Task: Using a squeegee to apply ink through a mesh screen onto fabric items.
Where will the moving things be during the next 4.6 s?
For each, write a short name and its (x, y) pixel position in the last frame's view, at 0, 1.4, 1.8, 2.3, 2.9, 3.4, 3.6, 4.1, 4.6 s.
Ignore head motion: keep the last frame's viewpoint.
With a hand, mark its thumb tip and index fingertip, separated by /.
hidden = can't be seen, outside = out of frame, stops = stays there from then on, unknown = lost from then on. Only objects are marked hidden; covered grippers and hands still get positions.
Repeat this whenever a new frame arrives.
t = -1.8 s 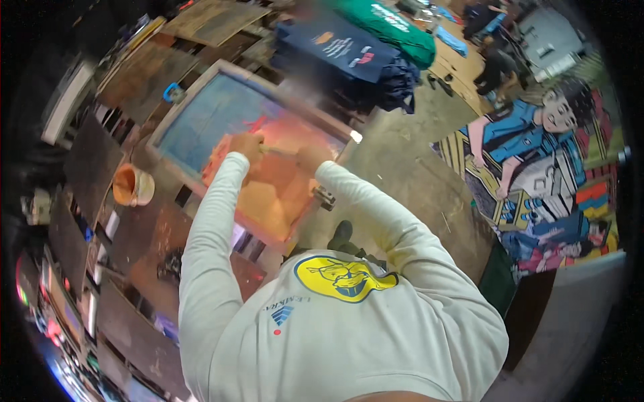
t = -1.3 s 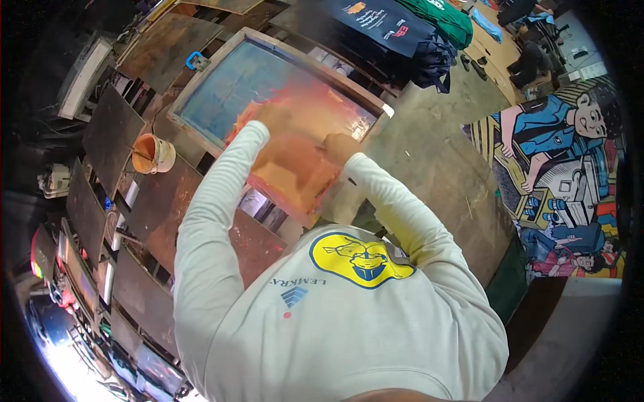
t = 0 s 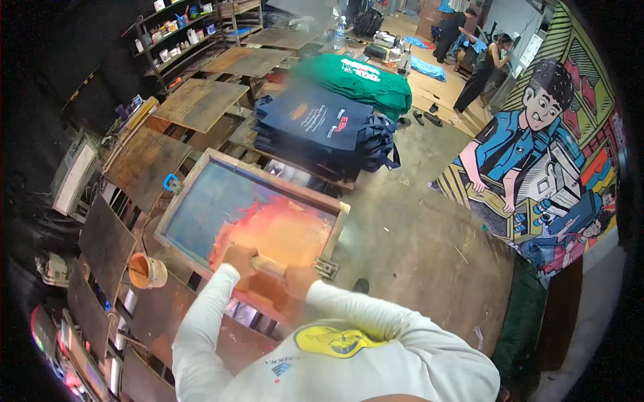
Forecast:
wooden squeegee with orange ink: (269, 269) (267, 283) (264, 257) (273, 269) (277, 266) (294, 213) (295, 218) (295, 222) (272, 263)
left hand: (254, 264)/(257, 256) (248, 282)/(244, 275) (248, 252)/(243, 244) (254, 280)/(250, 275) (256, 261)/(256, 254) (275, 205)/(277, 199) (280, 213)/(281, 204) (278, 218)/(281, 211) (255, 254)/(257, 251)
right hand: (282, 283)/(292, 279) (279, 278)/(281, 269) (277, 254)/(281, 247) (289, 268)/(293, 260) (295, 266)/(298, 262) (308, 231)/(315, 233) (308, 233)/(315, 229) (309, 234)/(312, 233) (286, 275)/(292, 270)

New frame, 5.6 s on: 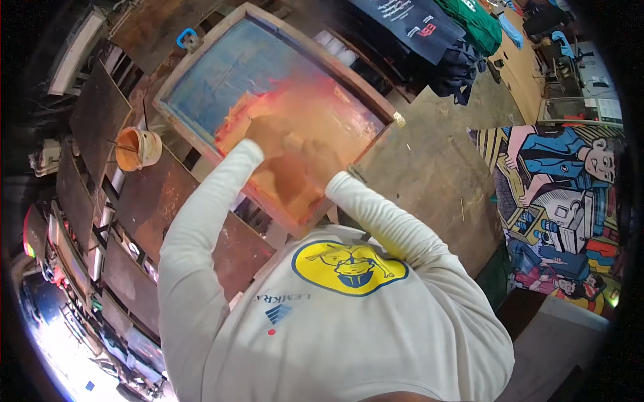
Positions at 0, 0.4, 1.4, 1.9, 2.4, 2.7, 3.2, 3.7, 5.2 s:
wooden squeegee with orange ink: (294, 144) (347, 98) (324, 112) (281, 153) (271, 160) (264, 152) (300, 182) (287, 170) (471, 138)
left hand: (287, 142)/(288, 132) (335, 92)/(335, 88) (312, 104)/(314, 99) (269, 140)/(271, 135) (254, 155)/(254, 149) (252, 159)/(245, 151) (289, 193)/(280, 186) (279, 183)/(271, 171) (404, 137)/(399, 128)
right hand: (309, 154)/(311, 146) (349, 116)/(354, 107) (331, 128)/(335, 119) (293, 160)/(295, 151) (285, 167)/(281, 154) (278, 144)/(274, 137) (311, 180)/(303, 171) (297, 160)/(291, 158) (470, 162)/(470, 149)

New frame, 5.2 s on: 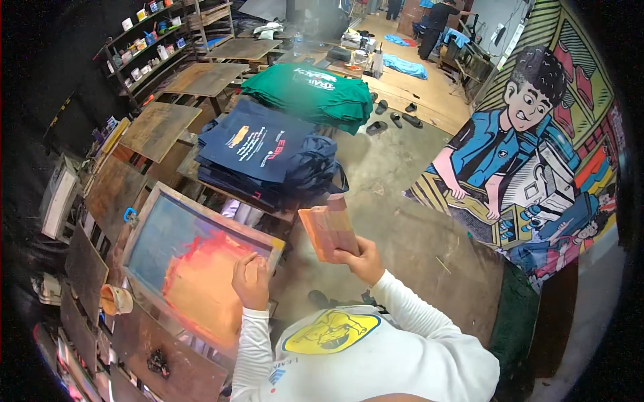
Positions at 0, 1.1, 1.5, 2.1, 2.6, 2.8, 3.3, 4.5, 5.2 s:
wooden squeegee with orange ink: (329, 231) (302, 273) (334, 277) (403, 266) (368, 263) (328, 262) (228, 267) (209, 304) (210, 299)
left hand: (261, 263)/(255, 257) (244, 304)/(226, 282) (257, 303)/(241, 281) (320, 306)/(303, 277) (300, 313)/(268, 287) (262, 314)/(230, 289) (181, 301)/(158, 284) (211, 311)/(200, 311) (211, 313)/(194, 289)
right hand: (336, 253)/(336, 240) (303, 295)/(306, 287) (334, 297)/(336, 290) (400, 288)/(401, 280) (373, 282)/(374, 273) (335, 283)/(336, 270) (241, 282)/(238, 262) (219, 301)/(209, 298) (220, 293)/(203, 291)

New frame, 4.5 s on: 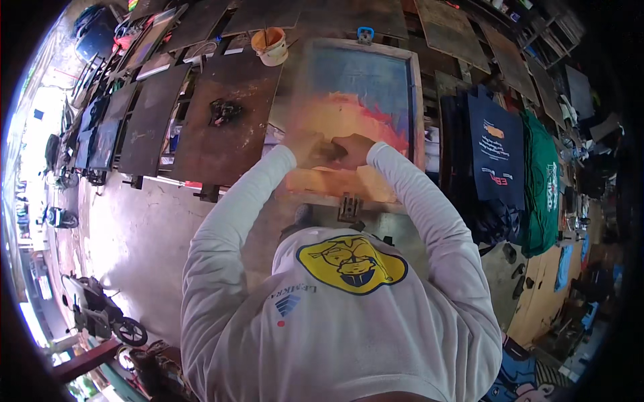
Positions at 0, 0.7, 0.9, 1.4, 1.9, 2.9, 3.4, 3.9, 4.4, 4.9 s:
wooden squeegee with orange ink: (330, 153) (330, 149) (332, 147) (331, 151) (323, 176) (331, 165) (326, 182) (334, 119) (335, 138) (337, 141)
left hand: (322, 157)/(317, 144) (315, 154)/(333, 128) (321, 155)/(340, 128) (318, 138)/(320, 128) (314, 174)/(320, 159) (316, 162)/(324, 156) (318, 179)/(322, 168) (330, 117)/(327, 109) (329, 139)/(331, 130) (326, 140)/(331, 128)
right hand: (338, 163)/(335, 150) (343, 159)/(336, 139) (344, 158)/(338, 136) (343, 156)/(340, 143) (334, 176)/(334, 164) (339, 171)/(336, 162) (327, 186)/(332, 177) (344, 123)/(345, 117) (345, 143)/(345, 138) (340, 144)/(348, 139)

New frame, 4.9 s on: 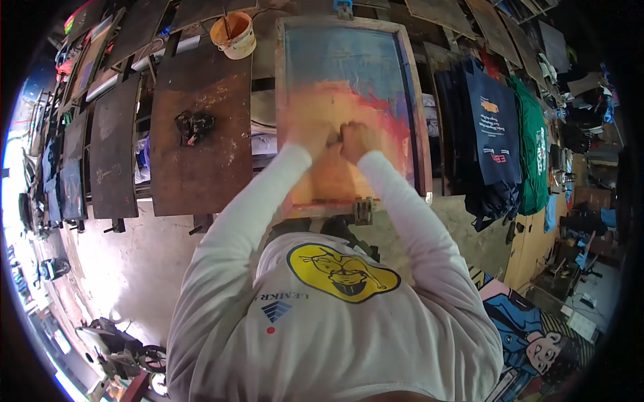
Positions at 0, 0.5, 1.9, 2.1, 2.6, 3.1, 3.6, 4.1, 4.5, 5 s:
wooden squeegee with orange ink: (335, 139) (327, 89) (332, 144) (333, 115) (330, 147) (322, 117) (322, 137) (306, 127) (319, 134) (317, 128)
left hand: (323, 140)/(326, 125) (319, 99)/(314, 88) (323, 150)/(319, 141) (326, 126)/(322, 115) (324, 154)/(320, 144) (317, 122)/(314, 116) (330, 166)/(319, 152) (326, 154)/(306, 139) (336, 167)/(320, 147) (330, 158)/(313, 139)
right hand: (339, 141)/(346, 134) (332, 97)/(334, 93) (337, 145)/(343, 141) (337, 120)/(344, 115) (335, 150)/(339, 144) (331, 119)/(332, 115) (329, 129)/(321, 127) (310, 117)/(299, 115) (330, 124)/(322, 122) (329, 116)/(322, 112)

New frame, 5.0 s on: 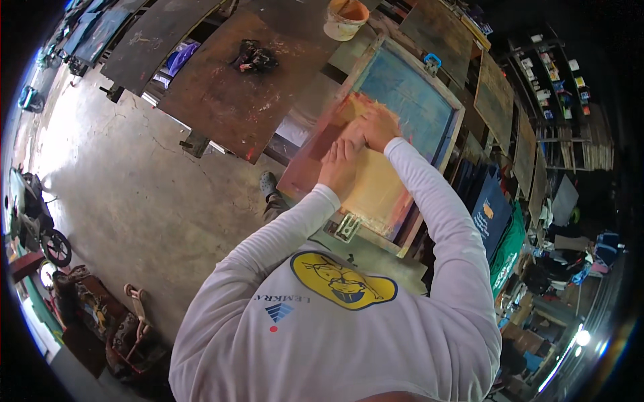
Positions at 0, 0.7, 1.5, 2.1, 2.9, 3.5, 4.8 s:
wooden squeegee with orange ink: (352, 136) (353, 124) (334, 149) (327, 148) (346, 161) (349, 171) (334, 192)
left hand: (347, 166)/(345, 141) (349, 148)/(347, 128) (326, 177)/(328, 157) (324, 174)/(321, 157) (341, 191)/(340, 171) (333, 159)/(331, 153) (317, 185)/(328, 175)
right hand: (367, 134)/(363, 127) (365, 119)/(362, 112) (350, 147)/(346, 142) (338, 137)/(336, 136) (359, 155)/(356, 153) (363, 183)/(364, 179) (346, 200)/(354, 197)

